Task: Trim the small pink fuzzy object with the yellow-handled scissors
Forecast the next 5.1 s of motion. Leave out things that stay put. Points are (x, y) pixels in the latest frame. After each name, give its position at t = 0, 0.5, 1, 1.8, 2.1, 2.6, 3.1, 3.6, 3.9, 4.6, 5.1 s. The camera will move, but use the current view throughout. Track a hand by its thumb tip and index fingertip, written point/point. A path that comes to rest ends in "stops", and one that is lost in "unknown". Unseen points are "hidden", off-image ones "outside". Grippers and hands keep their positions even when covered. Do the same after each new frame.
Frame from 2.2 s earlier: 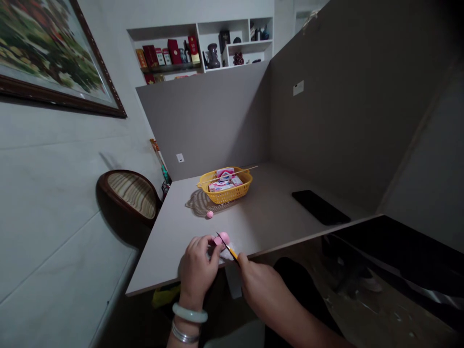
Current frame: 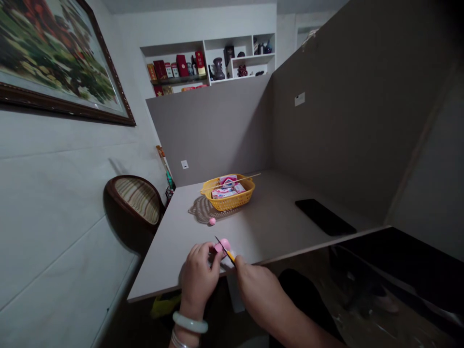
yellow-handled scissors: (229, 254) (233, 260) (237, 267) (229, 255) (232, 257) (230, 255) (229, 254) (230, 257) (236, 263) (230, 256) (232, 258)
right hand: (249, 279)/(240, 277) (251, 285)/(241, 283) (256, 289)/(245, 289) (249, 280)/(239, 278) (249, 279)/(241, 278) (249, 277)/(240, 277) (248, 276)/(239, 275) (249, 278)/(240, 276) (255, 289)/(245, 288) (250, 280)/(240, 281) (250, 281)/(241, 281)

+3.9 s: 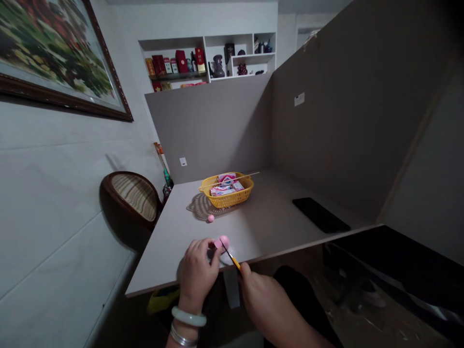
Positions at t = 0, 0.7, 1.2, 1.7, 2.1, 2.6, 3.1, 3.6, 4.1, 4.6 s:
right hand: (252, 285)/(242, 283) (247, 276)/(238, 277) (247, 276)/(238, 277) (251, 284)/(242, 282) (249, 280)/(239, 279) (250, 283)/(241, 283) (248, 283)/(241, 285) (251, 284)/(243, 287) (251, 284)/(242, 286) (249, 278)/(241, 281)

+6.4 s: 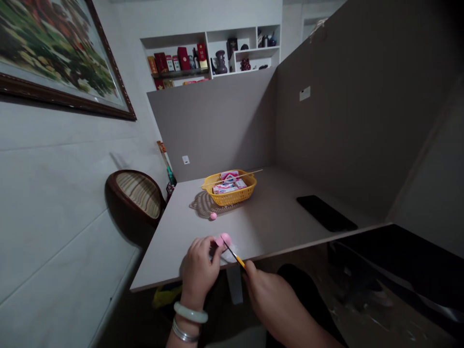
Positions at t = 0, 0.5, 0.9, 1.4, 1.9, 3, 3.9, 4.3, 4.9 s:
yellow-handled scissors: (239, 259) (235, 255) (237, 260) (235, 256) (233, 251) (237, 259) (238, 262) (238, 261) (232, 252)

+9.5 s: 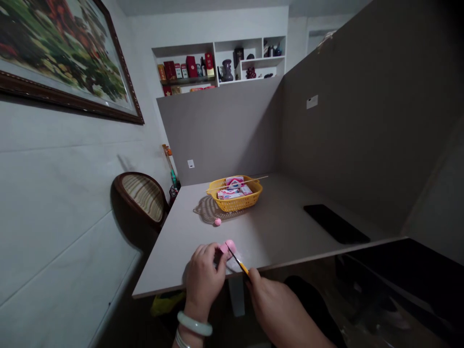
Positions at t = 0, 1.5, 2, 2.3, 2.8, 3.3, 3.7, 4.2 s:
yellow-handled scissors: (241, 265) (233, 257) (234, 257) (235, 256) (242, 265) (240, 262) (243, 268) (241, 268)
right hand: (258, 289)/(248, 287) (252, 280)/(242, 277) (252, 279)/(244, 279) (251, 280)/(243, 279) (256, 285)/(250, 287) (256, 286)/(249, 287) (258, 291)/(251, 292) (258, 293)/(248, 292)

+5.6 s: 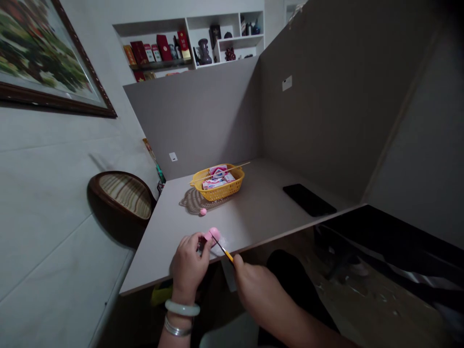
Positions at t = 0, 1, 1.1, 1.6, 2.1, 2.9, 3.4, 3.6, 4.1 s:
yellow-handled scissors: (227, 253) (236, 255) (235, 256) (234, 258) (234, 252) (225, 247) (230, 252) (229, 250) (226, 249)
right hand: (245, 278)/(235, 275) (246, 272)/(245, 281) (244, 273)/(245, 283) (244, 275)/(243, 285) (242, 269)/(241, 278) (239, 267)/(234, 270) (240, 268)/(237, 275) (240, 265)/(237, 273) (239, 266)/(234, 270)

